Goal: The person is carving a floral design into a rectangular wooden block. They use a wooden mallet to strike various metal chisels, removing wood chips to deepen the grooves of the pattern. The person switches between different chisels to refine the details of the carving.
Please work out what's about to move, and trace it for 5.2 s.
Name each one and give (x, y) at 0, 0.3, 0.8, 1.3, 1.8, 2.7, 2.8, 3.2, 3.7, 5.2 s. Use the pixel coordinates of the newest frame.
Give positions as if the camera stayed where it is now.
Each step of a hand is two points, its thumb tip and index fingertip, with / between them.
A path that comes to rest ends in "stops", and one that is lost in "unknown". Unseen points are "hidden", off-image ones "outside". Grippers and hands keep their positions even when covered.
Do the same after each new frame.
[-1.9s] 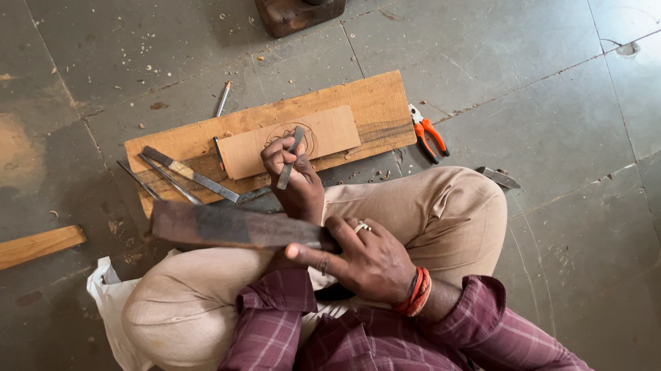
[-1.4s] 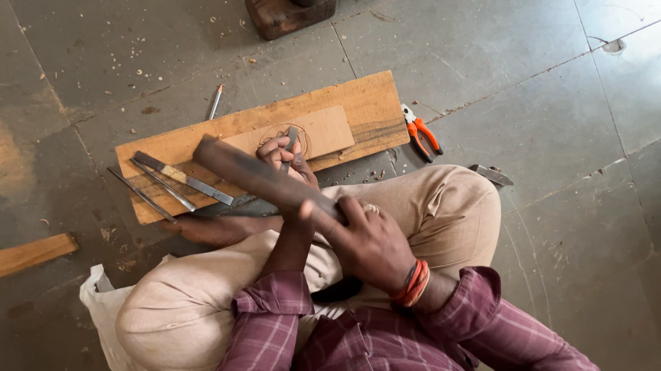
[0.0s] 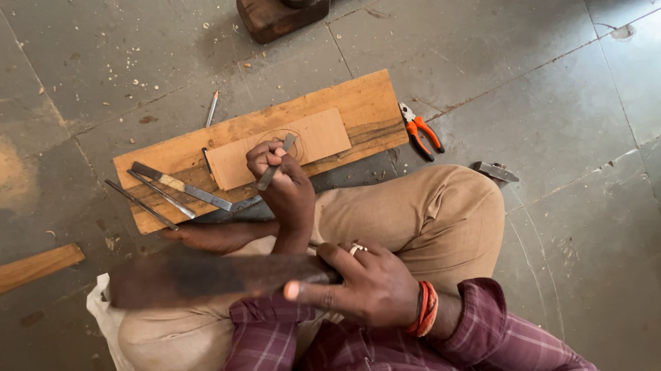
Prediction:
dark wooden mallet stick: (225, 278) (254, 198) (251, 222) (281, 229) (254, 285) (289, 225) (290, 193) (389, 173) (397, 165) (471, 193)
flat steel chisel: (276, 162) (279, 164) (282, 157) (259, 156) (279, 164) (289, 159) (290, 157) (243, 150) hidden (381, 159)
left hand: (281, 151)/(280, 160) (278, 151)/(279, 154) (292, 146)/(288, 158) (264, 146)/(260, 156) (290, 149)/(279, 158) (300, 145)/(290, 154) (299, 147)/(290, 154) (248, 141)/(245, 148) (233, 205)/(237, 193) (398, 148)/(392, 164)
right hand: (324, 298)/(289, 292) (326, 248)/(286, 223) (333, 249)/(296, 233) (336, 271)/(329, 237) (329, 297)/(306, 284) (332, 254)/(320, 239) (333, 248)/(323, 219) (378, 223)/(415, 176) (370, 184)/(369, 200) (489, 214)/(438, 183)

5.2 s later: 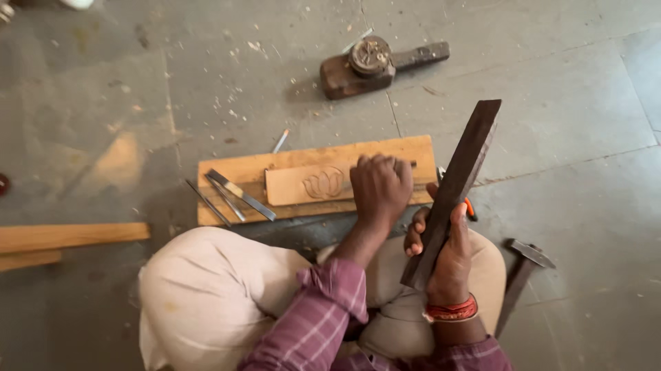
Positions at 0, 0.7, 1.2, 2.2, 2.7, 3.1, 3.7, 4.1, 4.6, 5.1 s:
dark wooden mallet stick: (453, 193) (446, 180) (443, 163) (394, 170) (419, 166) (400, 169) (408, 162) (387, 174) (424, 165) (417, 160)
flat steel chisel: (384, 169) (362, 162) (362, 159) (356, 156) (356, 160) (354, 157) (351, 155) (346, 157) (355, 158) (353, 155)
left hand: (397, 159)/(394, 176) (378, 146)/(375, 166) (379, 142)/(376, 163) (371, 136)/(372, 157) (370, 140)/(370, 162) (368, 136)/(369, 158) (363, 132)/(366, 152) (362, 131)/(365, 153) (375, 133)/(376, 150) (372, 130)/(371, 150)
right hand: (466, 208)/(428, 188) (446, 190)/(429, 181) (443, 181)/(428, 182) (380, 202)/(399, 178) (392, 194)/(407, 182) (390, 196)/(408, 175) (388, 191)/(408, 164) (378, 203)/(401, 171) (411, 201)/(415, 181) (397, 201)/(412, 167)

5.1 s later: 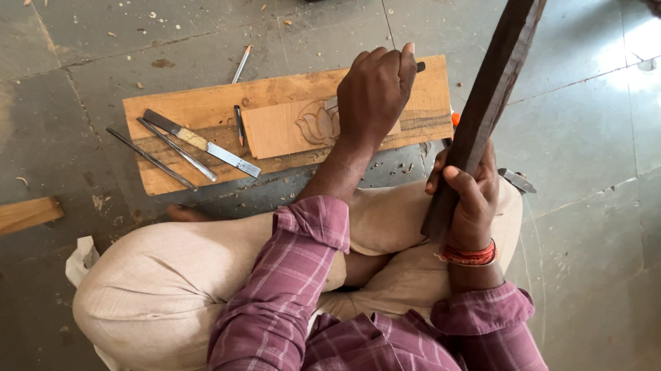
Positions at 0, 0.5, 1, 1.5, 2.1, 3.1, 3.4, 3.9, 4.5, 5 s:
dark wooden mallet stick: (483, 113) (457, 107) (464, 110) (442, 117) (457, 118) (458, 108) (463, 106) (431, 96) (477, 91) (430, 94)
flat steel chisel: (374, 86) (371, 86) (369, 82) (366, 83) (343, 65) (359, 70) (358, 72) (356, 78) (359, 68) (352, 73)
left hand: (412, 51)/(398, 80) (407, 49)/(396, 76) (402, 40)/(393, 69) (402, 40)/(390, 61) (343, 74)/(352, 74) (347, 85)/(366, 80) (344, 86)/(362, 81) (345, 87)/(358, 85) (349, 79)/(360, 77) (344, 79)/(357, 78)
right hand: (450, 167)/(465, 118) (431, 166)/(471, 107) (437, 166)/(477, 97) (432, 171)/(458, 102) (439, 169)/(466, 98) (430, 143)/(467, 83) (437, 142)/(455, 94) (429, 149)/(444, 94) (448, 134)/(482, 75) (426, 147)/(451, 82)

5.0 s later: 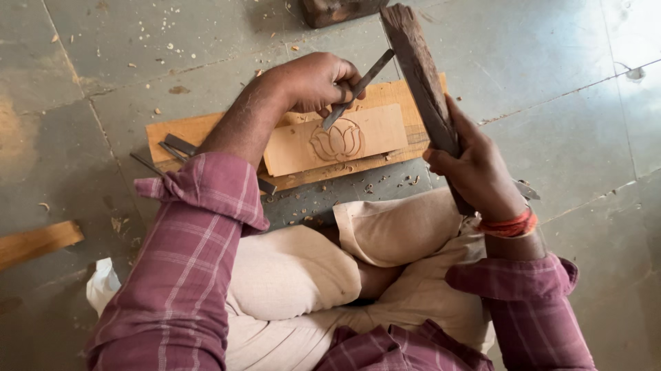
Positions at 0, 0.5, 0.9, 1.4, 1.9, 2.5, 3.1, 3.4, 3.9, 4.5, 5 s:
dark wooden mallet stick: (431, 106) (459, 98) (429, 107) (455, 98) (437, 106) (451, 118) (456, 127) (447, 129) (441, 128) (438, 131) (427, 126)
flat steel chisel: (357, 90) (359, 88) (352, 90) (354, 87) (347, 91) (279, 93) (238, 92) (192, 94) (127, 137) (217, 123) (223, 135)
thin dark chisel: (151, 167) (151, 167) (151, 167) (151, 167) (151, 167) (151, 167) (151, 167) (151, 167) (151, 167) (157, 154) (161, 144)
left hand: (350, 96)/(362, 94) (348, 99)/(357, 98) (345, 95)/(355, 94) (345, 98)/(352, 96) (340, 100)/(348, 96) (284, 107)/(288, 99) (251, 102)/(244, 90) (204, 106)/(198, 100) (126, 136)/(129, 144) (211, 134)/(210, 121) (154, 131)/(141, 145)
right hand: (429, 155)/(450, 95) (441, 142)/(463, 84) (436, 148)/(457, 93) (440, 142)/(467, 87) (430, 156)/(456, 93) (441, 155)/(461, 107) (445, 151)/(453, 112) (435, 151)/(443, 109) (427, 153)/(439, 113) (425, 155)/(437, 114) (417, 152)/(435, 112)

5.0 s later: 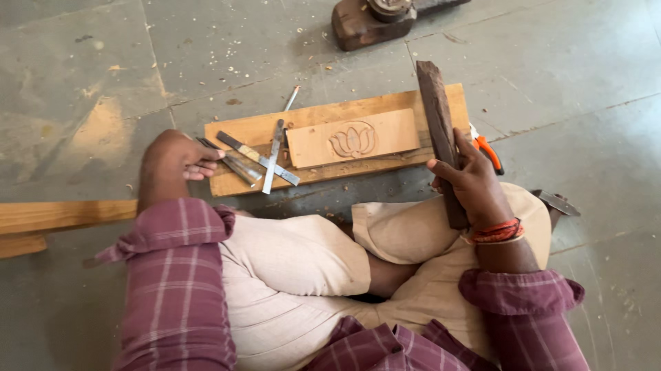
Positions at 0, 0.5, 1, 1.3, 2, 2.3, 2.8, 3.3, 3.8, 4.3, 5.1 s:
dark wooden mallet stick: (442, 142) (442, 141) (444, 144) (442, 143) (438, 140) (438, 134) (465, 122) (431, 121) (437, 123) (461, 122) (461, 123)
thin dark chisel: (227, 161) (211, 156) (224, 159) (220, 159) (379, 91) (379, 100) (383, 108) (378, 108) (377, 106) (379, 101) (379, 101)
shiny narrow steel gouge: (236, 161) (229, 161) (228, 142) stops
left hand: (225, 154)/(215, 164) (230, 158)/(222, 164) (230, 157)/(218, 164) (223, 153)/(218, 158) (375, 97)/(385, 82) (374, 105)/(386, 95) (374, 109)/(384, 109) (373, 111)/(382, 106) (372, 112)/(381, 105) (370, 107)/(380, 101) (371, 106)/(380, 99)
right hand: (430, 164)/(452, 131) (430, 165)/(453, 131) (430, 166)/(453, 131) (429, 164)/(453, 131) (426, 162)/(450, 131) (425, 160)/(450, 128) (436, 145)/(482, 108) (425, 149)/(466, 113) (430, 150)/(465, 115) (440, 146)/(478, 114) (444, 140)/(479, 106)

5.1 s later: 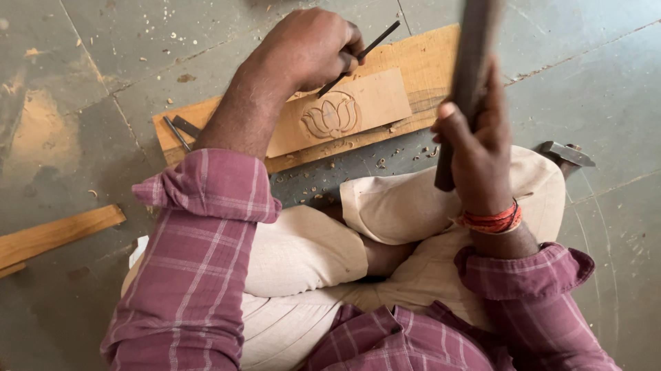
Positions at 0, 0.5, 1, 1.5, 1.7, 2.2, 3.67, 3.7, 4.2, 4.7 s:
dark wooden mallet stick: (465, 82) (478, 77) (431, 77) (434, 80) (472, 81) (422, 90) (459, 73) (444, 76) (453, 69) (469, 62)
thin dark chisel: (358, 59) (357, 61) (356, 63) (353, 63) (351, 69) (347, 71) (341, 61) (342, 61) (337, 56) (336, 59)
left hand: (349, 67)/(359, 56) (350, 70)/(357, 58) (349, 69)/(356, 59) (343, 73)/(351, 60) (345, 78)/(349, 65) (342, 78)/(349, 66) (340, 68)/(337, 60) stops
right hand: (443, 109)/(488, 55) (442, 106)/(494, 54) (430, 120)/(467, 54) (426, 127)/(459, 63) (439, 112)/(483, 53) (429, 125)/(464, 57) (436, 117)/(473, 46) (434, 118)/(470, 46) (449, 116)/(462, 40) (444, 87)/(455, 20)

